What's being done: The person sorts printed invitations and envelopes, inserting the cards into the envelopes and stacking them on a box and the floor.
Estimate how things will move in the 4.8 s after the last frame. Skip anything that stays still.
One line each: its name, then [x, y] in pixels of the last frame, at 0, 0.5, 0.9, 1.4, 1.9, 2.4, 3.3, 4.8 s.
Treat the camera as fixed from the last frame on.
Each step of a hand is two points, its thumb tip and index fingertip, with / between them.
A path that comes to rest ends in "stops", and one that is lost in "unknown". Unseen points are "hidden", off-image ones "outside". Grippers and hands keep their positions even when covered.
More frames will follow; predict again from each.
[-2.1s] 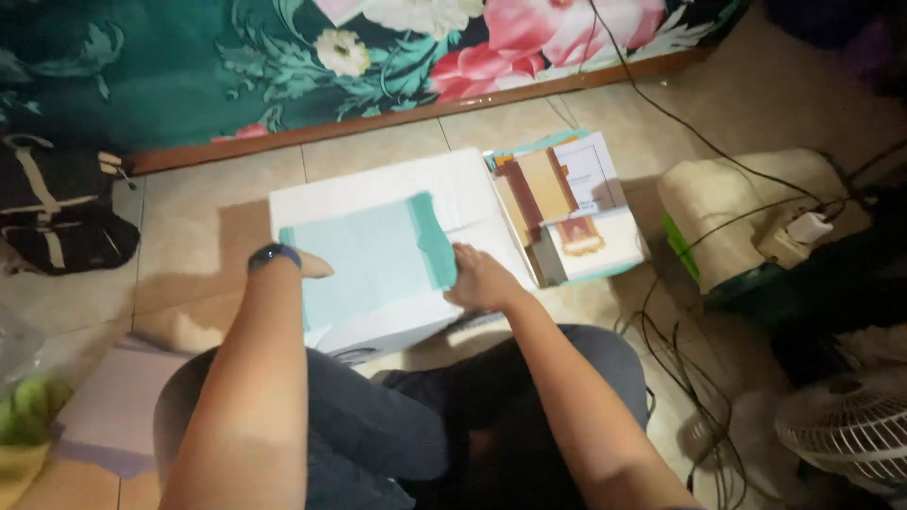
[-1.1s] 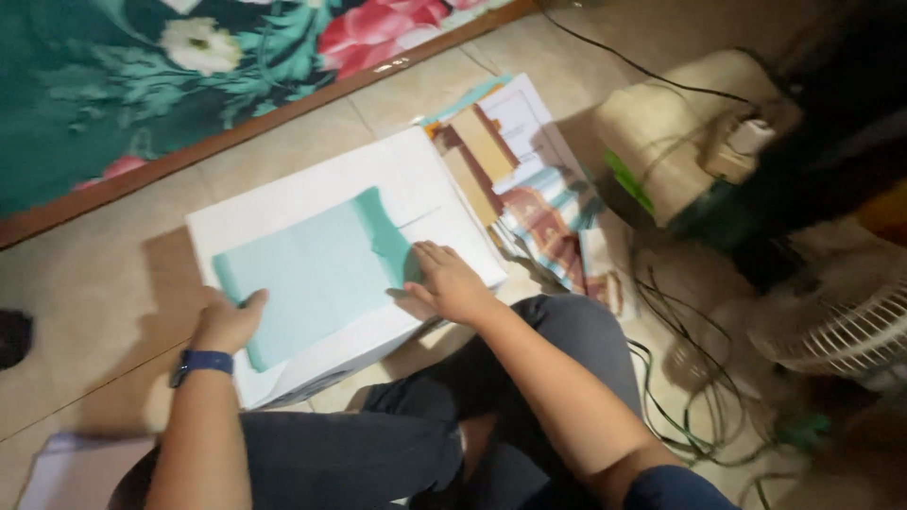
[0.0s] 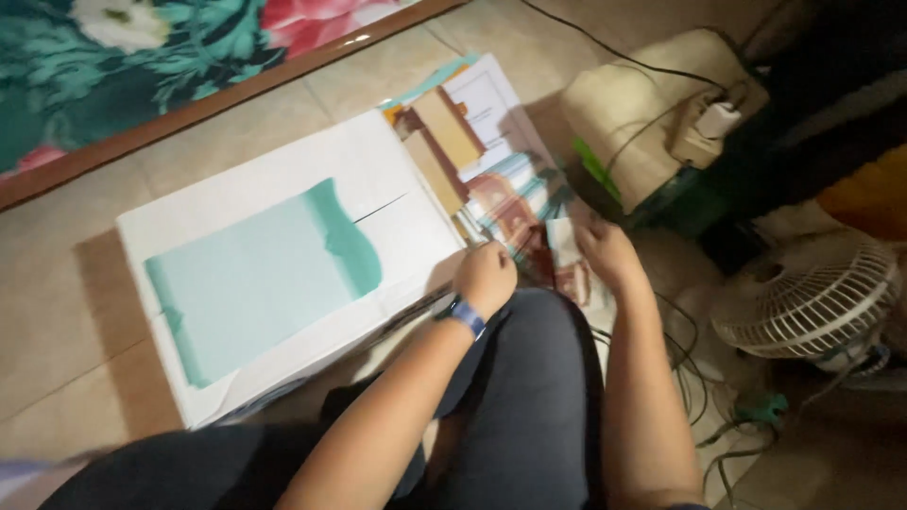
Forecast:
small bunch of folded cream invitations: [570, 259] [576, 248] [568, 244] [551, 214] [534, 192] [529, 195] [539, 167] [549, 200]
pile of folded cream invitations: [510, 207] [510, 207] [510, 207] [510, 207] [510, 207] [510, 207] [560, 209] [552, 197]
left hand: [502, 259]/[504, 263] [534, 255]/[529, 258] [538, 256]/[526, 261] [541, 235]/[511, 244] [525, 225]/[497, 242] [520, 218]/[497, 236] [536, 146]/[498, 119] [520, 168]/[518, 145]
right hand: [578, 231]/[580, 234] [585, 267]/[594, 277] [577, 251]/[580, 265] [575, 240]/[570, 250] [568, 229]/[580, 241] [567, 250]/[572, 258] [589, 214]/[571, 222] [577, 207]/[595, 201]

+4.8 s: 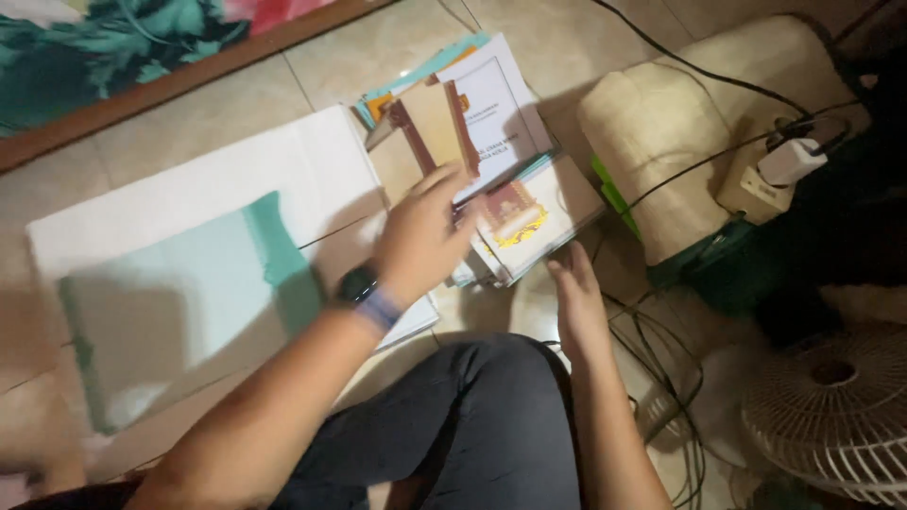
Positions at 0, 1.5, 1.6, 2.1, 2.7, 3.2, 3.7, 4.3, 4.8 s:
stack of unfolded teal invitation sheets: [187, 312] [241, 305] [239, 306] [224, 307] [225, 330] stops
teal and cream invitation with brown crest: [187, 312] [244, 303] [243, 303] [230, 299] [232, 323] [198, 344] [223, 326] [225, 336] [210, 327]
left hand: [472, 212]/[473, 180] [154, 320]/[142, 325] [151, 326]/[123, 320] [108, 356]/[74, 319] [144, 337]/[68, 293] [229, 375]/[214, 316] [247, 379]/[252, 340] [234, 370]/[230, 323] [151, 310]/[218, 327]
right hand: [550, 257]/[578, 241] [313, 319]/[331, 291] [320, 318]/[332, 285] [315, 323]/[327, 273] [298, 321]/[296, 278] [248, 355]/[271, 339] [269, 295]/[258, 256] [282, 347]/[326, 342] [230, 382]/[206, 341]

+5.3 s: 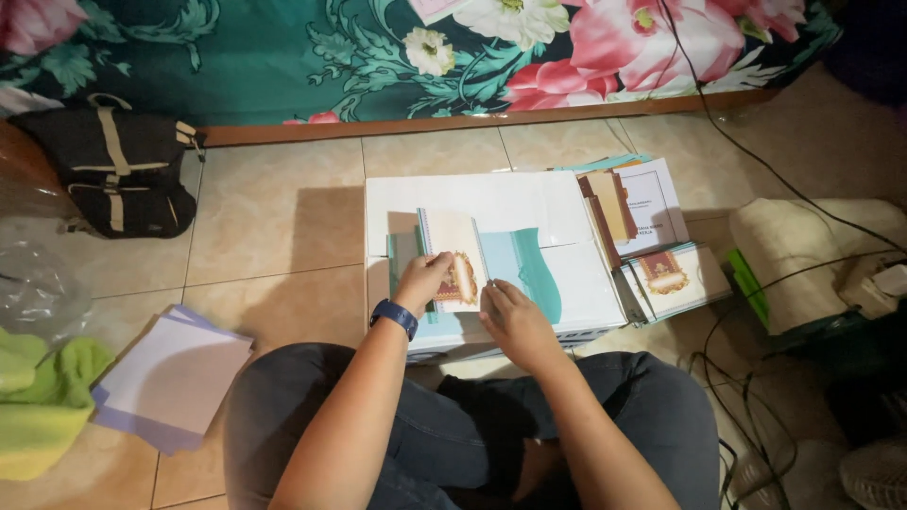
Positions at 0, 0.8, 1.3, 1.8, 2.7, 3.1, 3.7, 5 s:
teal and cream invitation with brown crest: [453, 261] [437, 265] [453, 271] [457, 257] [707, 251] [680, 268] [680, 277] [680, 277]
left hand: [453, 252]/[450, 266] [443, 272]/[430, 247] [449, 271]/[437, 244] [448, 261]/[421, 230] [511, 285]/[520, 272] [537, 317]/[538, 286] [521, 328]/[524, 288] [525, 318]/[513, 291]
right hand: [480, 315]/[486, 290] [463, 278]/[470, 242] [480, 286]/[491, 291] [482, 288]/[486, 275] [693, 282]/[700, 280] [682, 292]/[714, 308] [538, 310]/[561, 275] [525, 268]/[515, 238]

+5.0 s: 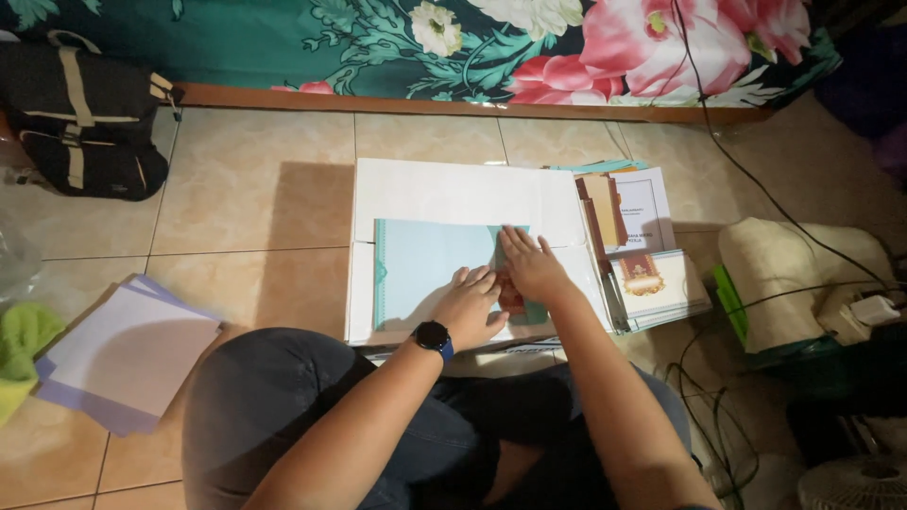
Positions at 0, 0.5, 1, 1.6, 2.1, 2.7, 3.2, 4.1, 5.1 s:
teal and cream invitation with brown crest: [453, 273] [454, 270] [454, 275] [477, 259] [477, 263] [462, 281] [459, 278] [460, 273] [494, 280]
left hand: [509, 314]/[497, 286] [497, 303]/[495, 275] [492, 284]/[497, 264] [474, 264]/[471, 259] [469, 268]/[463, 265] [454, 279]/[451, 238] [467, 280]/[460, 251] [456, 276]/[458, 241] [512, 323]/[506, 297]
right hand: [510, 263]/[502, 232] [509, 345]/[518, 319] [506, 294]/[527, 299] [508, 284]/[507, 282] [486, 301]/[498, 272] [485, 314]/[488, 284] [476, 262]/[482, 226] [493, 275]/[497, 286] [527, 277]/[532, 284]

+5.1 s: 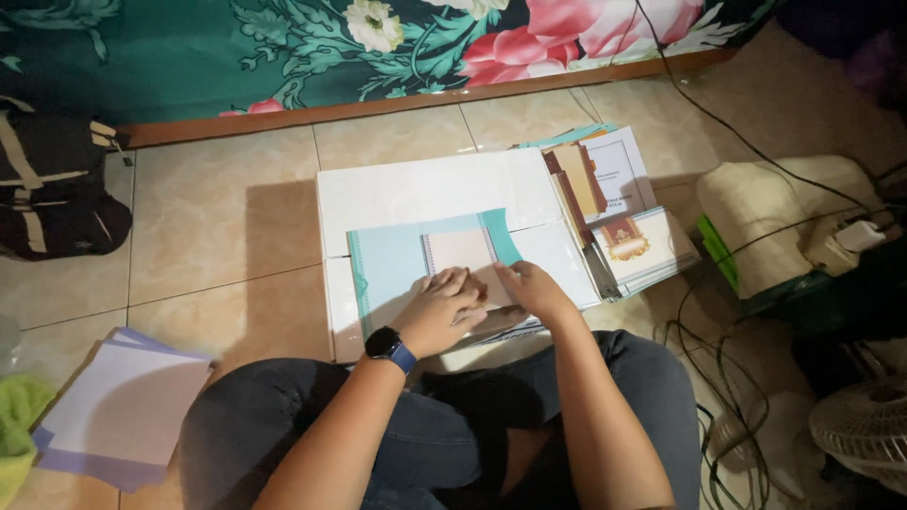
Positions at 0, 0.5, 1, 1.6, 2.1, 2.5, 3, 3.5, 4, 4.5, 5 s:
teal and cream invitation with brown crest: [465, 278] [501, 263] [644, 234] [637, 251] stops
teal and cream invitation with brown crest: [418, 279] [418, 279] [418, 279] [418, 279] [429, 280] [426, 281] [429, 277] [428, 280] [434, 260] [439, 273] [437, 270]
right hand: [500, 269]/[509, 275] [542, 272]/[541, 256] [653, 258]/[659, 256] [593, 244]/[596, 239] [493, 294]/[498, 265] [490, 287]/[479, 260] [494, 315]/[488, 280] [489, 290]/[511, 297] [458, 312]/[456, 291] [462, 320]/[465, 284] [450, 265]/[459, 229]

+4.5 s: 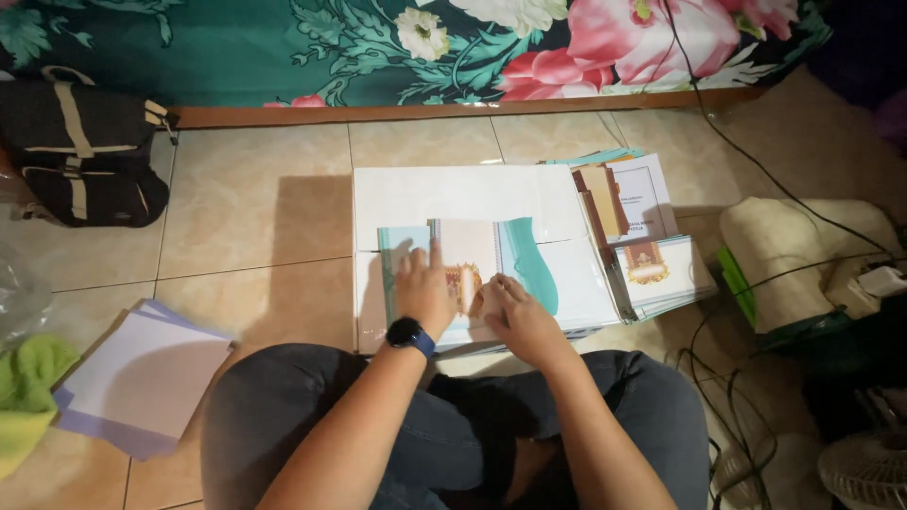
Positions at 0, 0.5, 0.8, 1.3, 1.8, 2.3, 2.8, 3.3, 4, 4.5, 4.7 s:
stack of unfolded teal invitation sheets: [468, 273] [468, 273] [468, 273] [468, 273] [468, 273] [468, 273] [468, 273] [462, 282] [462, 280] [453, 285] [445, 279]
teal and cream invitation with brown crest: [465, 272] [463, 269] [458, 271] [460, 269] [675, 244] [665, 270] stops
left hand: [450, 288]/[439, 244] [463, 284]/[462, 257] [460, 279]/[450, 247] [465, 283]/[439, 244] [562, 300]/[551, 264] [549, 314]/[535, 273] [535, 315]/[526, 283] [520, 273]/[514, 265] [513, 284]/[518, 273] [352, 264]/[339, 267] [375, 267]/[362, 276]
right hand: [486, 318]/[491, 285] [474, 266]/[486, 232] [487, 347]/[495, 313] [491, 278]/[493, 277] [670, 275]/[671, 277] [621, 269]/[633, 264] [544, 288]/[552, 265] [540, 285]/[538, 277] [534, 302]/[553, 275] [529, 287]/[544, 274] [517, 289]/[531, 269]

